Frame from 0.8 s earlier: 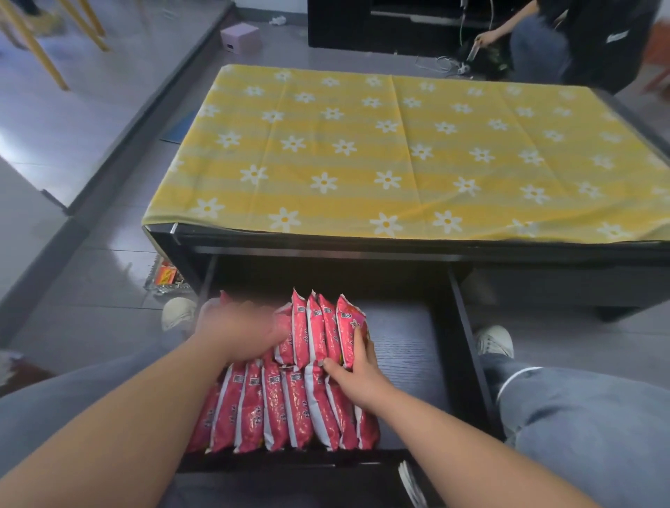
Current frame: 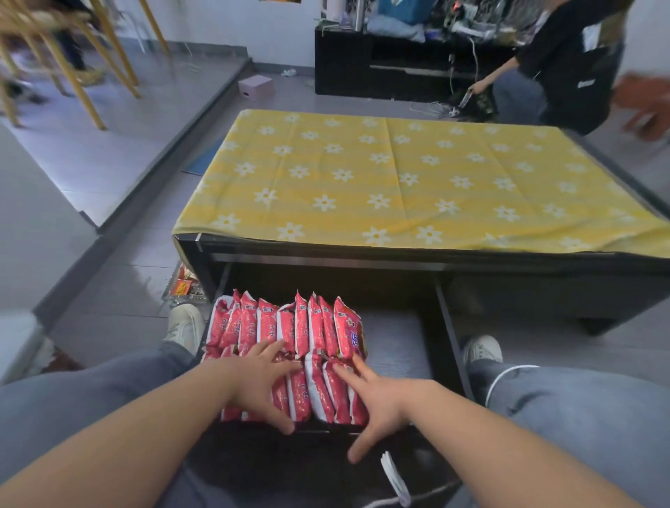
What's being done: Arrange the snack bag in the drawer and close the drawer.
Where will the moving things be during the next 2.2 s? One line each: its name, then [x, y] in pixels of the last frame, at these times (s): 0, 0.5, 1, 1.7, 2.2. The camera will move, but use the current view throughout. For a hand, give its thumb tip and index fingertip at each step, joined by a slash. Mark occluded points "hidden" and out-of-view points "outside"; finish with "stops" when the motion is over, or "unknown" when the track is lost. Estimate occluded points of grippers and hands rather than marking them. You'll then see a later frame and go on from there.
black wooden drawer: [330, 361] [334, 352] [327, 315] [328, 290] [329, 272]
left hand: [291, 429]/[299, 358] [282, 421]/[305, 352] [285, 335]/[281, 299] [241, 268]/[237, 282] [243, 247]/[241, 264]
right hand: [351, 461]/[332, 360] [363, 426]/[335, 350] [362, 341]/[368, 295] [412, 274]/[415, 290] [419, 256]/[413, 277]

